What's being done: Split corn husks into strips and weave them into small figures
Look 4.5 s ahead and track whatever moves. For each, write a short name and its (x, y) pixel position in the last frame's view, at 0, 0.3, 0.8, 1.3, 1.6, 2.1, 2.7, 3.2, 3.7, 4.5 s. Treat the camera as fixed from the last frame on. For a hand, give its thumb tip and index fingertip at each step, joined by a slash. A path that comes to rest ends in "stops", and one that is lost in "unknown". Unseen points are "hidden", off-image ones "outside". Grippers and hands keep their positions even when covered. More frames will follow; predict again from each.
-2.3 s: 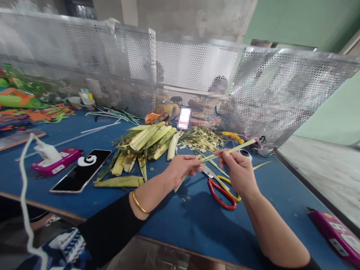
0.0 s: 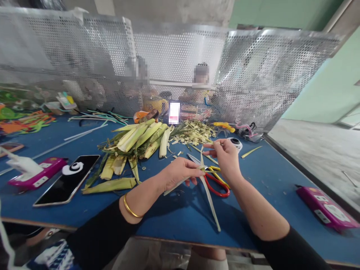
pale green corn husk strip weave: (203, 169) (201, 170) (196, 161) (186, 154) (188, 153) (187, 152) (188, 154) (190, 155) (195, 163) (198, 168)
left hand: (207, 175)/(205, 178) (206, 174)/(203, 179) (198, 163)/(195, 166) (192, 155)/(189, 158) (194, 156)/(192, 156) (191, 154)/(191, 153) (193, 153)/(188, 157) (191, 148)/(190, 158) (199, 165)/(196, 170) (204, 171)/(199, 181)
right hand: (213, 141)/(214, 144) (206, 144)/(208, 146) (200, 157)/(200, 163) (187, 173)/(181, 173) (184, 170)/(186, 176) (185, 179)/(184, 186) (191, 158)/(196, 169) (195, 152)/(195, 162) (198, 150)/(205, 162) (198, 153)/(198, 160)

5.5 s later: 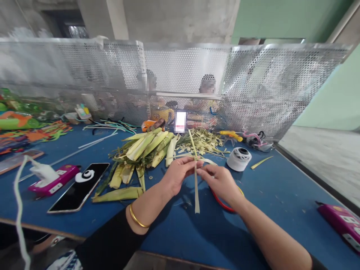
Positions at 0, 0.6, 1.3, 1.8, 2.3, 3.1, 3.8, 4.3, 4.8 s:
pale green corn husk strip weave: (196, 159) (194, 162) (194, 164) (202, 170) (200, 166) (205, 160) (198, 169) (199, 172) (201, 173)
left hand: (202, 163)/(202, 162) (199, 163)/(199, 164) (195, 159)/(199, 165) (208, 173)/(205, 179) (201, 165)/(205, 171) (199, 159)/(201, 161) (203, 166)/(202, 170) (206, 173)/(205, 179) (204, 171)/(209, 182)
right hand: (198, 170)/(202, 180) (198, 172)/(202, 181) (204, 166)/(205, 176) (202, 165)/(206, 173) (201, 164)/(200, 170) (208, 161)/(207, 163) (205, 165)/(202, 168) (204, 164)/(206, 172) (210, 164)/(209, 167)

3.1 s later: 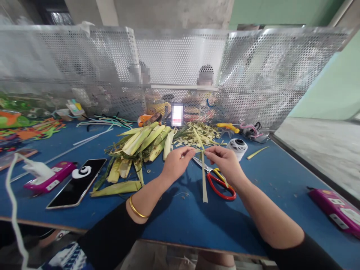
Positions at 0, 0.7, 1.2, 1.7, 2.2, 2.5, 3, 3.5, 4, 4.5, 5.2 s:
pale green corn husk strip weave: (202, 151) (195, 161) (196, 164) (198, 164) (183, 156) (182, 155) (190, 159) (193, 160) (188, 158) (197, 161) (199, 162)
left hand: (195, 151)/(198, 153) (199, 157)/(198, 162) (202, 165)/(202, 170) (201, 163)/(206, 173) (183, 150)/(190, 147) (184, 150)/(191, 147) (189, 152)/(198, 155) (190, 151)/(199, 155) (186, 148)/(193, 149) (197, 158)/(201, 166) (201, 159)/(201, 163)
right hand: (204, 153)/(204, 155) (202, 157)/(199, 160) (201, 156)/(202, 164) (206, 155)/(205, 158) (194, 170)/(193, 175) (192, 172)/(188, 171) (202, 160)/(200, 162) (195, 160)/(200, 166) (195, 169)/(190, 169) (205, 154)/(207, 160) (204, 156)/(206, 162)

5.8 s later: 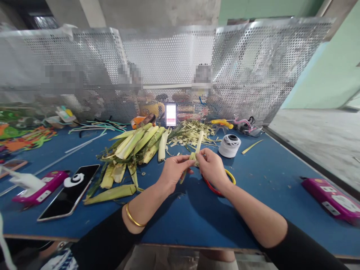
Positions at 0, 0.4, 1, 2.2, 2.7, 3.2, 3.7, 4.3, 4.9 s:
pale green corn husk strip weave: (193, 157) (190, 156) (185, 156) (191, 157) (195, 157) (204, 166) (199, 165) (195, 160) (186, 149)
left hand: (199, 161)/(196, 160) (195, 159)/(192, 160) (190, 157)/(188, 157) (191, 159)/(194, 161) (197, 162)/(199, 166) (206, 172)/(207, 176) (206, 171)/(203, 179) (198, 162)/(197, 166) (192, 150)/(190, 154)
right hand: (197, 155)/(198, 160) (198, 151)/(197, 160) (190, 163)/(190, 163) (197, 163)/(203, 172) (194, 152)/(203, 158) (202, 142)/(208, 148) (202, 139)/(204, 146) (200, 153)/(201, 160) (184, 171)/(180, 171)

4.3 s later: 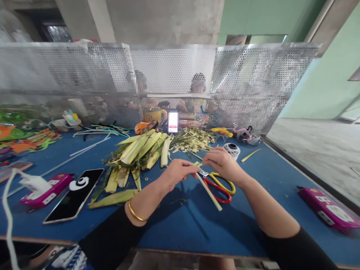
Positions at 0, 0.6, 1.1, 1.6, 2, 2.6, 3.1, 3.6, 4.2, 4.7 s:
pale green corn husk strip weave: (198, 167) (189, 156) (190, 157) (190, 161) (190, 159) (189, 161) (191, 160) (191, 159) (193, 162) (197, 165)
left hand: (200, 169)/(200, 173) (196, 157)/(193, 160) (195, 160)/(194, 161) (195, 161)/(195, 163) (193, 156)/(194, 160) (190, 157)/(191, 160) (193, 161)/(193, 160) (193, 159)/(192, 160) (198, 163)/(192, 167) (202, 165)/(200, 175)
right hand: (203, 161)/(203, 167) (188, 177)/(183, 177) (185, 181)/(186, 187) (183, 188)/(186, 194) (184, 187)/(184, 192) (181, 194)/(187, 198) (180, 194)/(185, 199) (198, 161)/(200, 165) (201, 170)/(204, 178) (199, 160)/(203, 166)

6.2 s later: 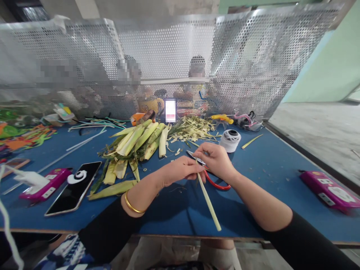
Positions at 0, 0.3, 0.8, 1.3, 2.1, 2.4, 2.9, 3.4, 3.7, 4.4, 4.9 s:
pale green corn husk strip weave: (199, 170) (191, 153) (190, 147) (185, 147) (186, 152) (190, 151) (197, 153) (197, 162) (197, 164) (193, 152) (191, 148)
left hand: (209, 169)/(205, 185) (199, 152)/(202, 160) (197, 149)/(200, 150) (194, 148)/(195, 146) (195, 150)/(191, 157) (193, 147)/(193, 154) (202, 158)/(198, 163) (201, 160)/(201, 168) (203, 162)/(200, 171) (195, 153)/(200, 155) (198, 153)/(198, 153)
right hand: (194, 152)/(197, 159) (206, 140)/(202, 140) (190, 158)/(195, 167) (198, 148)/(198, 148) (202, 153)/(205, 162) (197, 149)/(198, 160) (197, 150)/(202, 156) (196, 153)/(193, 152) (197, 152)/(199, 160) (205, 143)/(202, 147) (186, 165)/(193, 175)

